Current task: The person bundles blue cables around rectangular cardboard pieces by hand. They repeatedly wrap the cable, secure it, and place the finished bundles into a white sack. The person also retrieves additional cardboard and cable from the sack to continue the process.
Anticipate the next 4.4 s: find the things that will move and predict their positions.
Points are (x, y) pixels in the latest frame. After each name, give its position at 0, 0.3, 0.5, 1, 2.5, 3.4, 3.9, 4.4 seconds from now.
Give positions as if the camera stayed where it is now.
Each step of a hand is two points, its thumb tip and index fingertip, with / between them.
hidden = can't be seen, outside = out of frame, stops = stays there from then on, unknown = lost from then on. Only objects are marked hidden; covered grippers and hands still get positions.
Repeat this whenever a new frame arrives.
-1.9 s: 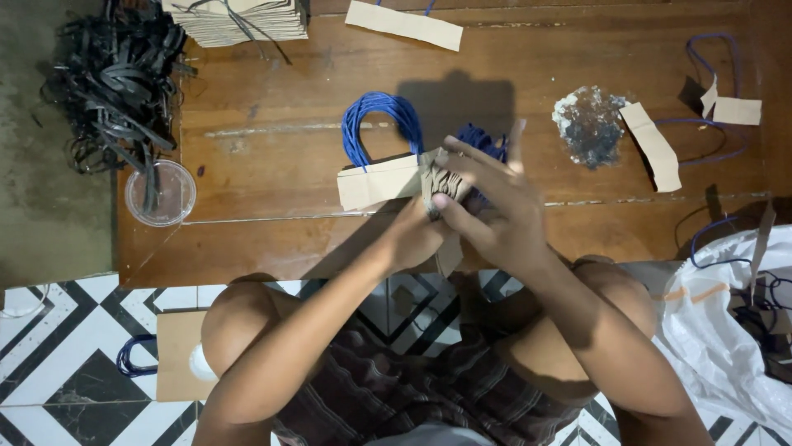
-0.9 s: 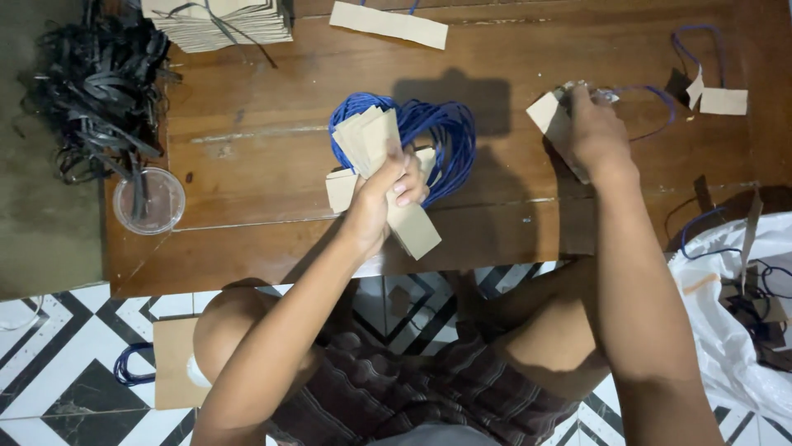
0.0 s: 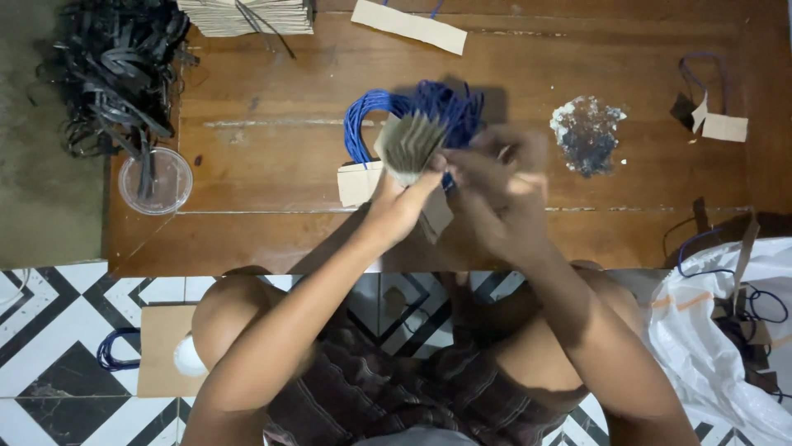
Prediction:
thick bundle of cardboard strips with blue cord loops: (427, 142) (490, 213) (505, 220) (469, 190) (501, 185) (480, 167) (448, 125) (506, 79)
left hand: (458, 155)/(429, 136) (488, 239)/(486, 226) (524, 247)/(517, 208) (479, 227)/(490, 217) (488, 229)/(483, 234) (500, 199)/(490, 193) (444, 141)/(462, 159) (457, 119)/(446, 77)
right hand: (458, 172)/(446, 148) (415, 303)/(443, 205) (415, 331)/(435, 289) (479, 282)/(629, 155) (505, 85)/(505, 133) (505, 95)/(503, 104) (458, 180)/(462, 143) (543, 125)/(548, 128)

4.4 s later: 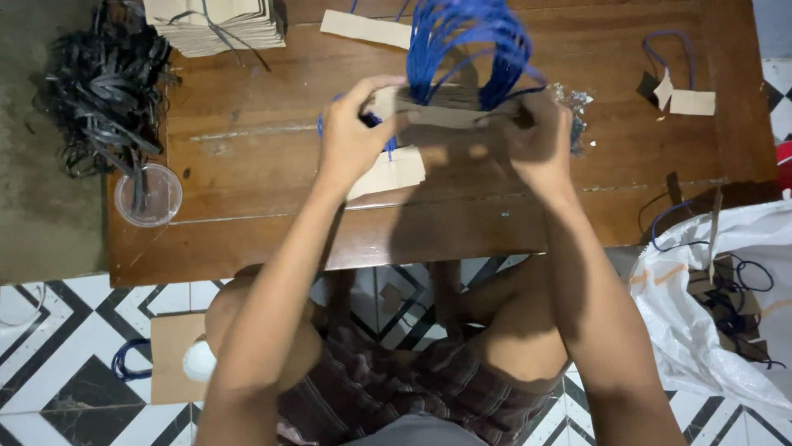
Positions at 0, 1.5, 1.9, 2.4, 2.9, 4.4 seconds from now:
thick bundle of cardboard strips with blue cord loops: (460, 74) (434, 101) (361, 148) (366, 150) (343, 158) (397, 340)
left hand: (417, 116)/(403, 77) (315, 134)/(320, 102) (369, 220)/(365, 137) (360, 209)/(363, 156) (351, 170)/(235, 70) (406, 342)/(400, 330)
right hand: (503, 115)/(508, 117) (477, 140)/(466, 145) (405, 172)/(409, 164) (407, 170)/(407, 148) (404, 173)/(397, 148) (433, 394)/(444, 387)

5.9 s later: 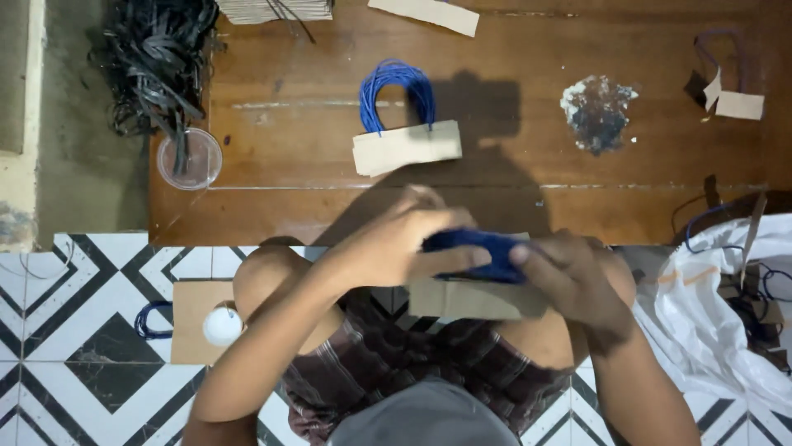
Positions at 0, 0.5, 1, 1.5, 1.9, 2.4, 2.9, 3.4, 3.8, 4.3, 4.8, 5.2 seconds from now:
thick bundle of cardboard strips with blue cord loops: (473, 270) (455, 223) (458, 208) (449, 213) (446, 223) (456, 233) (477, 217) (494, 223) (470, 184) (415, 119) (226, 113) (338, 91)
left hand: (481, 263)/(474, 243) (450, 278)/(450, 237) (463, 240)/(461, 230) (459, 240)/(451, 256) (449, 234)/(446, 246) (465, 251)/(457, 275) (461, 236)/(469, 225) (482, 258)/(498, 249) (460, 213)/(440, 165) (405, 145)/(418, 130) (194, 114)/(222, 113) (314, 113)/(336, 96)
right hand: (510, 255)/(527, 284) (551, 240)/(523, 277) (575, 197)/(547, 251) (487, 194)/(520, 179) (496, 196)/(516, 192) (506, 199)/(501, 188) (408, 262)/(433, 200) (434, 257)/(453, 214) (414, 289)/(486, 189) (441, 170)/(459, 141) (423, 134)/(432, 109) (378, 146)/(387, 109)

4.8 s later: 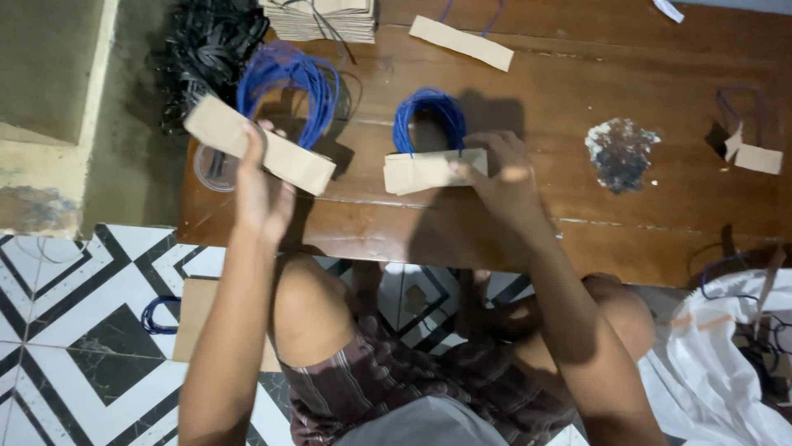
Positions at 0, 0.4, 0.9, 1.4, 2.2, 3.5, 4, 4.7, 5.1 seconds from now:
thick bundle of cardboard strips with blue cord loops: (272, 124) (384, 115) (433, 137) (436, 141) (435, 139) (430, 151) (430, 155) (431, 155) (409, 147)
thin stack of cardboard strips with blue cord loops: (432, 146) (432, 146) hidden hidden hidden hidden hidden (431, 163) (408, 155)
left hand: (245, 123)/(268, 124) (360, 133)/(380, 119) (419, 173)/(390, 137) (440, 192)/(434, 148) (421, 184)/(427, 154) (422, 201)/(420, 150) (395, 203)/(421, 161) (411, 167)/(385, 141) (379, 164)/(364, 135)
right hand: (456, 161)/(466, 139) (415, 169)/(424, 135) (475, 169)/(475, 141) (470, 167)/(479, 145) (455, 203)/(443, 131) (447, 207)/(450, 166) (426, 220)/(433, 150) (473, 173)/(485, 156) (442, 173)/(458, 149)

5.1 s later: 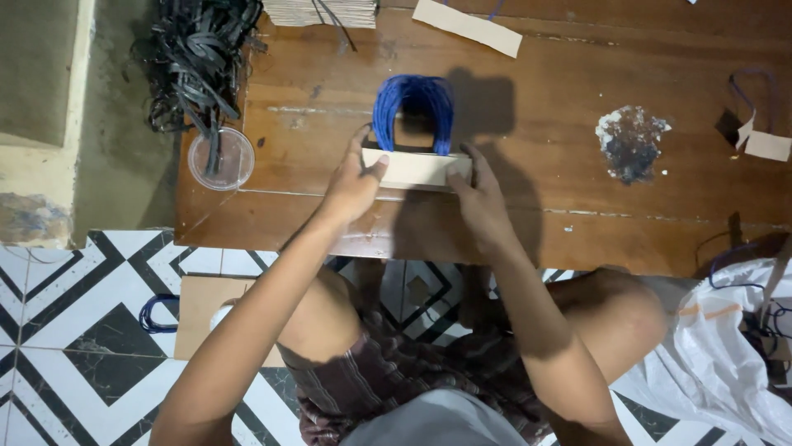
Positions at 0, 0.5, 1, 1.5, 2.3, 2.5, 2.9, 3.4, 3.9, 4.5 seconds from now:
thick bundle of cardboard strips with blue cord loops: (415, 140) (343, 133) stops
tangled heap of cardboard strips and blue cords: (765, 341) (765, 341) (765, 341) (663, 303) (732, 321) (698, 313) (693, 333) (704, 338) (753, 365) outside
white woven sack: (718, 347) (718, 347) (718, 347) (703, 324) (785, 355) (747, 347) (719, 350) (737, 362) (763, 378) outside
left hand: (385, 158)/(367, 128) (370, 162)/(351, 116) (691, 318)/(724, 320) (579, 338)/(572, 322) (659, 336)/(649, 311) (658, 340)/(643, 322) (641, 326)/(654, 294) (740, 310)/(707, 290) outside/(741, 303) outside
right hand: (452, 168)/(466, 142) (474, 198)/(480, 168) (658, 310)/(656, 307) (636, 295)/(654, 287) (739, 348)/(736, 318) (724, 308)/(705, 299) (665, 324)/(685, 306) (657, 339)/(671, 334) (717, 404)/(741, 417) outside

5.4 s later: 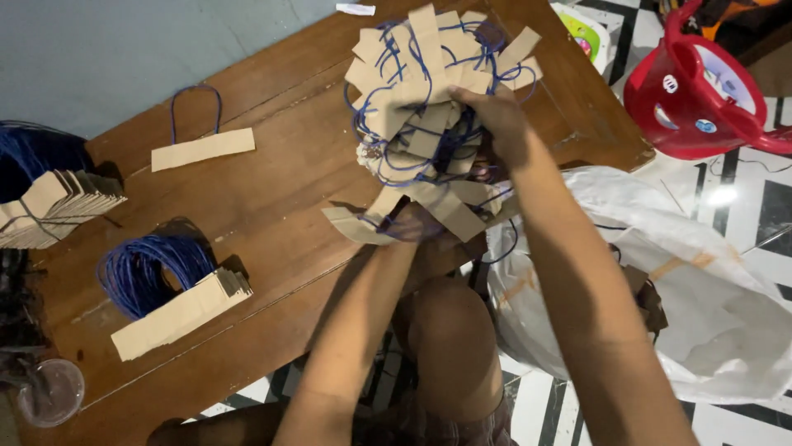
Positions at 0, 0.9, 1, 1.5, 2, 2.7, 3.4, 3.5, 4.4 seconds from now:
tangled heap of cardboard strips and blue cords: (431, 124) (413, 131) (402, 132) (382, 150) stops
white woven sack: (650, 297) (650, 297) (650, 297) (614, 267) (581, 296) (595, 262) (582, 273) (585, 276) (613, 275)
left hand: (461, 172)/(464, 192) (385, 241)/(367, 208) (382, 217)/(369, 202) (542, 230)/(557, 224) (580, 306)/(566, 300) (610, 236)/(584, 248) (602, 230)/(584, 243) (606, 228)/(592, 247) (604, 221)/(605, 215)
right hand: (449, 88)/(482, 91) (419, 189)/(423, 126) (418, 173)/(417, 115) (577, 259)/(565, 262) (557, 283)/(566, 266) (548, 286)/(558, 282) (549, 294)/(548, 276) (558, 296)/(553, 272) (575, 296)/(570, 268)

